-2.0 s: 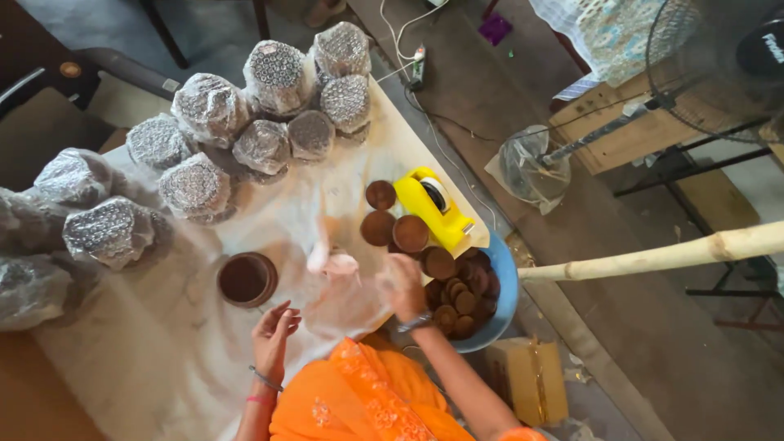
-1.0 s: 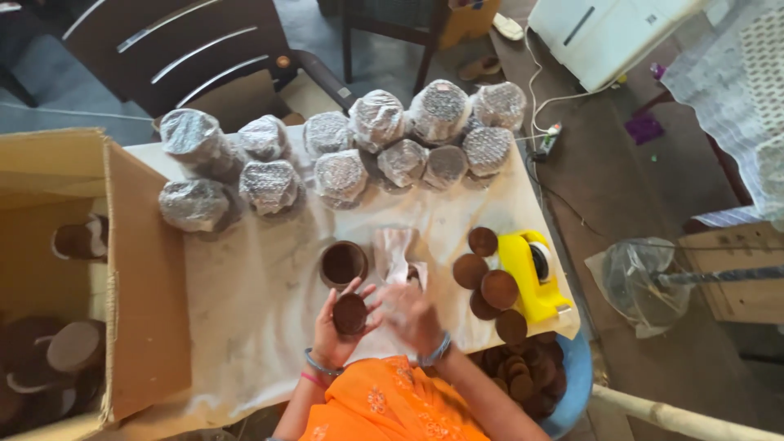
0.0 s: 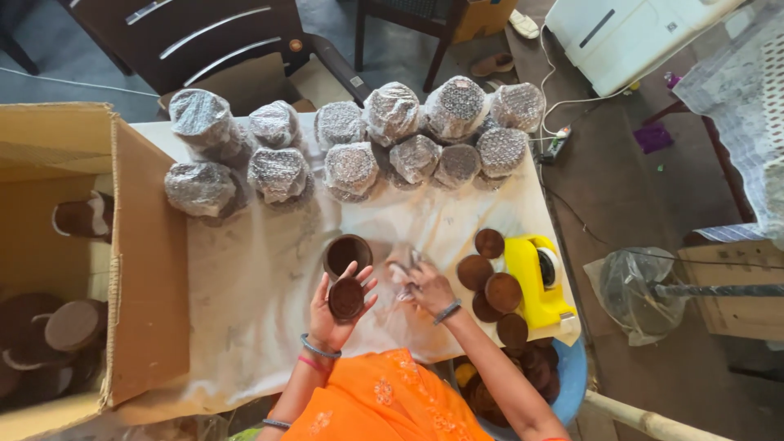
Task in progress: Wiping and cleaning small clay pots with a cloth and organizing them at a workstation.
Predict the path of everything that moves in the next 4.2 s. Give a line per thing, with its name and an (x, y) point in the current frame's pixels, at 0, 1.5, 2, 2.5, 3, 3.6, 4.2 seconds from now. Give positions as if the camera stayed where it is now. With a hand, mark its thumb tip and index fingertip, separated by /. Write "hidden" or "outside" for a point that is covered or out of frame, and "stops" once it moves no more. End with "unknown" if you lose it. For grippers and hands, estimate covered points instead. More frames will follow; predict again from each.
pale pink cloth: (402, 284) (385, 308) (470, 338) (487, 358) (482, 350) (367, 291) (374, 284)
small patterned clay lid: (345, 299) hidden (432, 274) (427, 291) stops
round brown clay lid: (474, 272) (474, 272) (474, 272) (476, 275) (470, 274) (391, 265) (393, 259)
left hand: (325, 276)/(356, 264) (371, 272)/(385, 260) (429, 259)/(429, 255) (484, 290)/(506, 262) (477, 274)/(476, 263) (346, 262)/(376, 254) (358, 259)/(382, 249)
right hand: (408, 290)/(406, 276) (388, 308)/(395, 300) (475, 338)/(482, 341) (502, 356)/(501, 356) (495, 341)/(495, 340) (365, 304)/(361, 287) (371, 298)/(368, 282)

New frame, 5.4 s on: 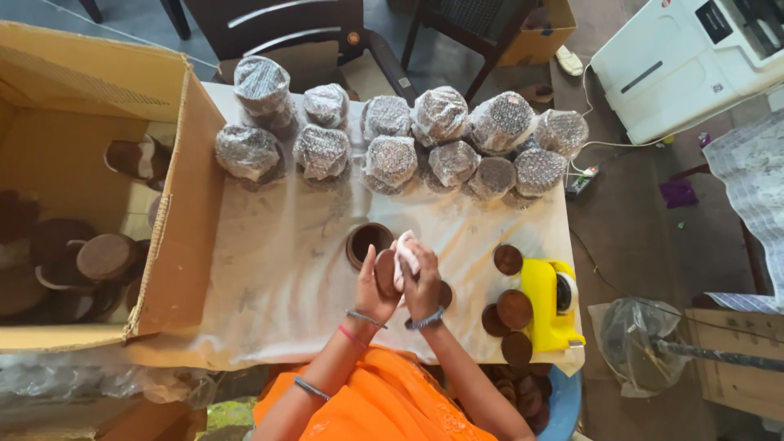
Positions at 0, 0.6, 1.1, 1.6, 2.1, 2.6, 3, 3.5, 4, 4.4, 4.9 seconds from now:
pale pink cloth: (405, 257) (413, 272) (381, 287) (447, 290) (445, 295) (443, 296) (442, 296) (450, 334) (480, 375) (472, 360) (444, 337)
round brown clay lid: (387, 273) (392, 272) (380, 260) (368, 248) (374, 247) (375, 246) (372, 245) (458, 276) (466, 272) stops
wide reddish-brown clay lid: (513, 309) (513, 309) (513, 309) (513, 309) (513, 309) (513, 309) (513, 309) (513, 309) (516, 311) (459, 274) (378, 251)
left hand: (370, 247)/(402, 239) (380, 247)/(389, 247) (372, 255)/(393, 247) (363, 248)/(359, 246) (368, 250)/(358, 240) (363, 245)/(358, 236) (359, 242)/(357, 240) (451, 267)/(448, 264) (522, 334)/(540, 294) (462, 289)/(467, 258) (393, 267)/(375, 224)
right hand: (401, 264)/(406, 248) (415, 269)/(412, 262) (381, 291)/(383, 270) (449, 279)/(455, 276) (446, 288)/(453, 283) (444, 290)/(451, 284) (442, 289)/(450, 283) (445, 334)/(453, 322) (484, 364)/(489, 356) (470, 352)/(477, 345) (443, 335)/(450, 324)

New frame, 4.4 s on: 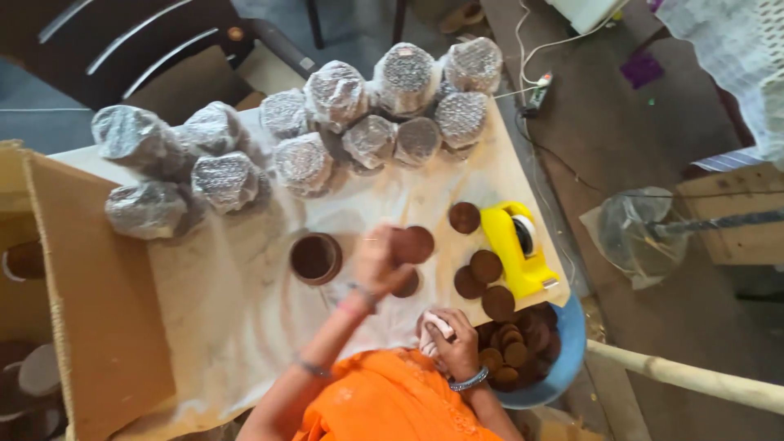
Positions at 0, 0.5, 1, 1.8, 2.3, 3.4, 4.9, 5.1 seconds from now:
pale pink cloth: (434, 332) (397, 320) (406, 319) (412, 342) (422, 356) (310, 255) (301, 264) (342, 268)
wide reddish-brown clay lid: (405, 246) (319, 251) (348, 240) (435, 235) stops
small dark clay lid: (469, 282) (469, 282) (469, 282) (464, 280) (461, 275) (314, 271) hidden (315, 264)
left hand: (405, 264)/(398, 232) (333, 265)/(296, 229) (366, 255)/(332, 215) (466, 299)/(469, 261) (465, 289)/(463, 240) (278, 255)/(314, 238) (289, 257)/(311, 268) (289, 251)/(306, 259)
right hand: (429, 325)/(435, 315) (396, 318)/(399, 306) (402, 317)/(405, 306) (413, 350)/(415, 342) (420, 348)/(426, 342) (311, 265)/(304, 246) (297, 267)/(298, 245) (339, 259)/(344, 254)

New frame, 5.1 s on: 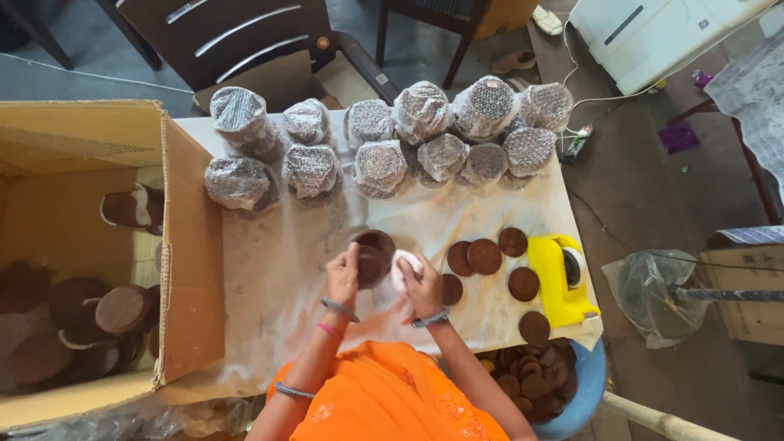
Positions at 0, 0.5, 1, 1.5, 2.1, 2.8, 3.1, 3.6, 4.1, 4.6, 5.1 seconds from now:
pale pink cloth: (404, 269) (415, 315) (416, 314) (416, 313) (495, 309) (488, 310) (489, 310) (484, 310) (509, 251) (509, 266) (480, 280)
small patterned clay lid: (448, 289) (448, 289) (448, 289) (448, 289) (450, 290) (443, 290) (447, 285) (439, 284) (437, 284) (420, 281) (414, 293)
small mottled clay lid: (512, 241) (512, 241) (512, 241) (512, 241) (512, 241) (512, 241) (512, 241) (512, 241) (512, 235) (487, 270) (459, 309)
left hand: (354, 246)/(366, 257) (361, 255)/(356, 247) (365, 257)/(357, 243) (362, 255)/(357, 245) (457, 282)/(454, 263) (450, 308)/(454, 270) (462, 301)/(466, 263) (448, 302)/(447, 265) (442, 302)/(442, 263) (432, 300)/(419, 263) (430, 312)/(412, 273)
right hand: (404, 261)/(407, 258) (413, 306)/(420, 308) (413, 306)/(419, 307) (413, 306)/(419, 306) (494, 299)/(491, 301) (489, 300)/(490, 301) (489, 301)/(492, 302) (485, 303)/(492, 300) (513, 245)/(515, 227) (511, 262)/(519, 251) (479, 274)/(488, 265)

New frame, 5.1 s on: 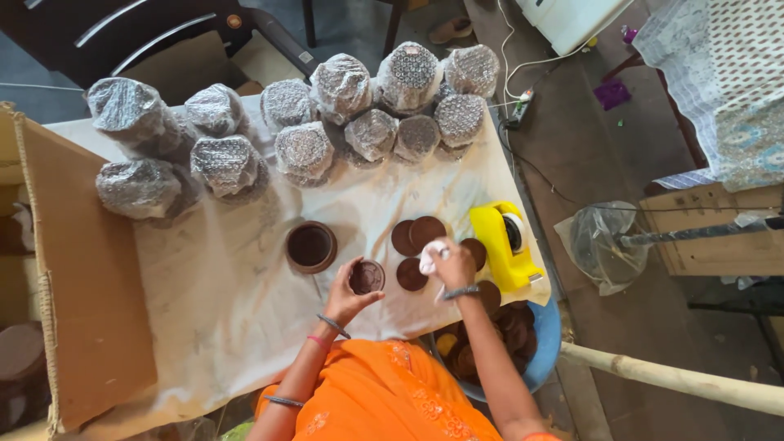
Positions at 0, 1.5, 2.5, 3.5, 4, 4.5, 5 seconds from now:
pale pink cloth: (431, 256) (425, 249) (526, 371) (357, 275) (311, 275) (301, 268) (297, 260)
small patterned clay lid: (366, 278) (408, 299) (405, 294) hidden hidden hidden hidden
round brown clay lid: (408, 238) (413, 259) hidden hidden hidden hidden hidden
wide reddish-brown clay lid: (428, 233) (419, 254) hidden hidden hidden hidden hidden
left hand: (382, 295)/(360, 258) (414, 317)/(415, 286) (415, 311)/(408, 283) (337, 257)/(362, 239) (288, 251)/(308, 229) (280, 249)/(307, 229) (282, 244)/(309, 224)
right hand: (429, 250)/(437, 240) (421, 256)/(420, 235) (532, 360)/(544, 355) (359, 277)/(363, 253) (317, 289)/(306, 267) (300, 281)/(286, 267) (301, 266)/(287, 246)

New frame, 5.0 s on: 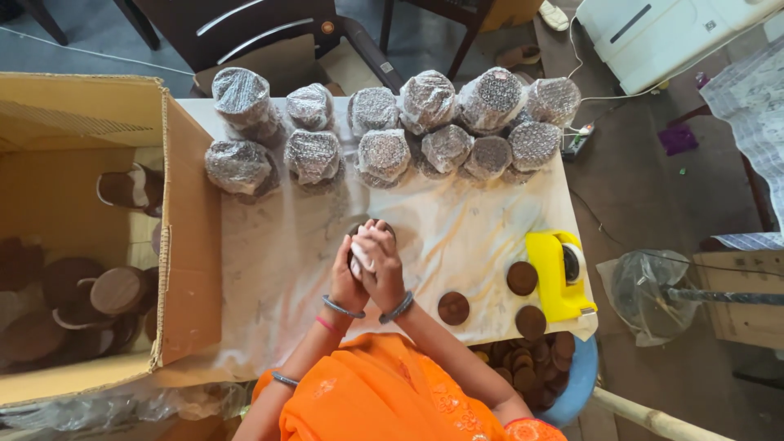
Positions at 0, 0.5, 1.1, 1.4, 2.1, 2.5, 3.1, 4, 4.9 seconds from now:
pale pink cloth: (361, 254) (375, 242) (360, 282) (373, 244) (402, 245) (372, 242) (359, 281) (371, 255) (388, 310)
small patterned clay lid: hidden (359, 251) (355, 253) (363, 265) (376, 260) (367, 258) (352, 252) (355, 250) (351, 231)
left hand: (346, 236)/(372, 221) (344, 232)/(359, 214) (335, 230)/(374, 224) (346, 234)/(384, 225) (351, 232)/(362, 249) (351, 240)/(373, 248) (334, 235)/(358, 220) (348, 230)/(355, 213) (340, 235)/(343, 229)
right hand: (364, 260)/(355, 239) (365, 242)/(367, 225) (360, 285)/(363, 259) (367, 247)/(370, 223) (402, 240)/(401, 226) (370, 243)/(369, 224) (361, 285)/(353, 266) (367, 249)/(371, 236) (385, 301)/(388, 299)

